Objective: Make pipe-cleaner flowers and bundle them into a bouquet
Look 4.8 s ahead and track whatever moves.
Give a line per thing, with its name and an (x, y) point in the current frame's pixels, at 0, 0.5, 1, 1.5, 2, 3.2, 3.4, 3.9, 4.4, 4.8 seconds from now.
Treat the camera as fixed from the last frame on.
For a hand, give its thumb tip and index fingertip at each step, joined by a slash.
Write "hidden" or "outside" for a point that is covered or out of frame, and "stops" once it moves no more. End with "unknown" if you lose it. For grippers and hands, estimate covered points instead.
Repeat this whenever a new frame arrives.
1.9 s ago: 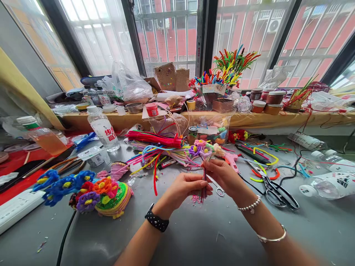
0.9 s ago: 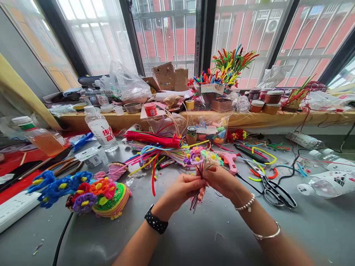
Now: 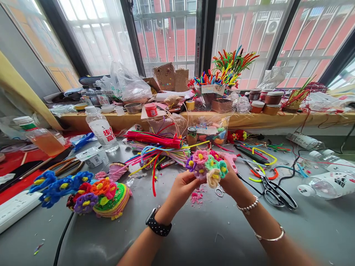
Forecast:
pipe-cleaner flower bouquet: (206, 167) (201, 171) (202, 167) (200, 165) (202, 167) (203, 169) (198, 164) (195, 170) (196, 174) (179, 161)
left hand: (205, 180)/(208, 183) (200, 181)/(201, 180) (198, 176)/(202, 179) (204, 179)/(205, 181) (202, 180)/(205, 182) (199, 178)/(202, 181) (194, 173)/(197, 172) (192, 174)/(193, 179) (195, 177)/(196, 183) (193, 168)/(192, 164)
right hand: (202, 173)/(203, 170) (198, 173)/(201, 178) (199, 171)/(197, 169) (198, 173)/(200, 176) (200, 174)/(202, 178) (217, 155)/(209, 158) (213, 164)/(206, 157) (209, 186)/(202, 160) (201, 198)/(196, 150) (199, 174)/(195, 171)

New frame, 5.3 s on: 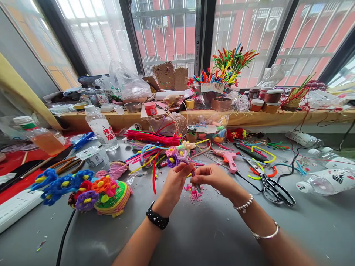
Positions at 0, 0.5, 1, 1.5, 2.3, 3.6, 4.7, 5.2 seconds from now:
pipe-cleaner flower bouquet: (180, 156) (184, 155) (189, 157) (191, 171) (189, 164) (180, 152) (150, 146) (158, 151)
bundle of red and multicolored pipe cleaners: (153, 137) (153, 137) (153, 137) (153, 137) (153, 137) (153, 137) (153, 137) (148, 132)
left hand: (192, 166)/(192, 168) (193, 167)/(193, 166) (197, 169)/(200, 167) (196, 174)/(194, 176) (194, 172)/(194, 174) (189, 163)/(190, 164) (161, 155)/(165, 155) (166, 160)/(169, 159)
right hand: (192, 180)/(194, 184) (192, 178)/(188, 183) (193, 183)/(202, 185) (194, 180)/(196, 185) (192, 181)/(193, 181) (192, 171)/(191, 178) (165, 145)/(166, 145) (167, 138)/(168, 137)

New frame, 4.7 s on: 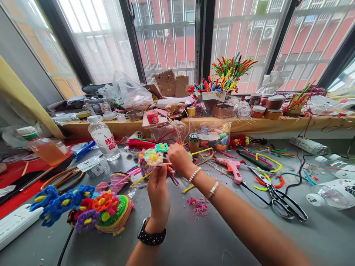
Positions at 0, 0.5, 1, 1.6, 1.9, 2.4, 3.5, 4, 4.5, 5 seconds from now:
pipe-cleaner flower bouquet: (153, 158) (162, 163) (194, 182) (200, 182) (207, 185) (206, 184) (201, 185) stops
bundle of red and multicolored pipe cleaners: (151, 144) (151, 143) (154, 123) (153, 150) (153, 151) (153, 145) (153, 124) (153, 127) (153, 134) (162, 122)
left hand: (165, 168)/(168, 167) (170, 173)/(172, 171) (184, 187)/(190, 188) (188, 190)/(196, 188) (195, 191)/(200, 191) (194, 191)/(200, 190) (189, 193)/(196, 193) stops
right hand: (168, 155)/(169, 155) (170, 146)/(170, 146) (179, 136)/(178, 131) (171, 167)/(172, 153) (176, 165)/(171, 153) (172, 157)/(174, 149) (176, 135)/(176, 128) (175, 139)/(176, 134) (173, 145)/(174, 139) (179, 137)/(182, 131)

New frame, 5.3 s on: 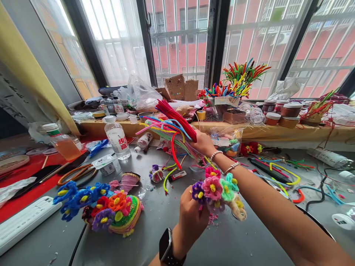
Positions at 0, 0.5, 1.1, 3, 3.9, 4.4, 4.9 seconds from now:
pipe-cleaner flower bouquet: (217, 191) (222, 197) (222, 197) (210, 191) (222, 190) (222, 187) (234, 203)
bundle of red and multicolored pipe cleaners: (176, 126) (175, 130) (178, 128) (172, 155) stops
left hand: (203, 200)/(211, 201) (205, 201)/(212, 207) (205, 202)/(212, 209) (202, 196)/(208, 201) (222, 199)/(221, 201) (225, 201)/(227, 201) (221, 205)/(225, 217)
right hand: (190, 142)/(193, 136) (190, 144)/(193, 138) (193, 144)/(194, 137) (204, 179)/(198, 180) (220, 206)/(214, 203) (221, 206)/(214, 204) (223, 207)/(219, 210)

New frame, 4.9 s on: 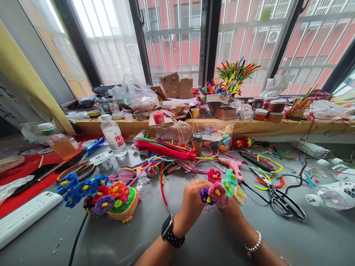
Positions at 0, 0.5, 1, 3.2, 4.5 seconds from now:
pipe-cleaner flower bouquet: (221, 189) (215, 182) (182, 160) (195, 157) (178, 153)
bundle of red and multicolored pipe cleaners: (166, 150) (166, 150) (166, 150) hidden (171, 144)
left hand: (210, 190)/(213, 200) (207, 187)/(211, 188) (176, 168)/(179, 178) (195, 172)/(198, 177) (183, 164)/(187, 163)
right hand: (212, 194)/(209, 197) (211, 191)/(206, 194) (200, 170)/(197, 170) unknown

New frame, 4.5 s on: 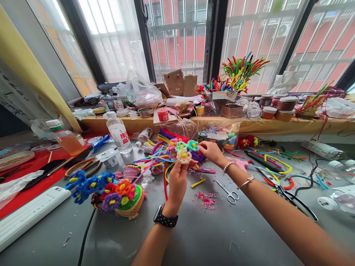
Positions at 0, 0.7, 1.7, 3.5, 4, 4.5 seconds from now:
pipe-cleaner flower bouquet: (184, 151) (188, 153) (165, 155) (180, 147) (180, 148) (168, 142)
bundle of red and multicolored pipe cleaners: (176, 142) (191, 147) stops
left hand: (189, 162)/(193, 161) (194, 166)/(198, 165) (183, 162)/(177, 168) (189, 158)/(189, 157) (189, 159)/(188, 158) (189, 151)/(190, 153)
right hand: (198, 146)/(197, 149) (193, 174)/(189, 177) (204, 162)/(205, 164) unknown

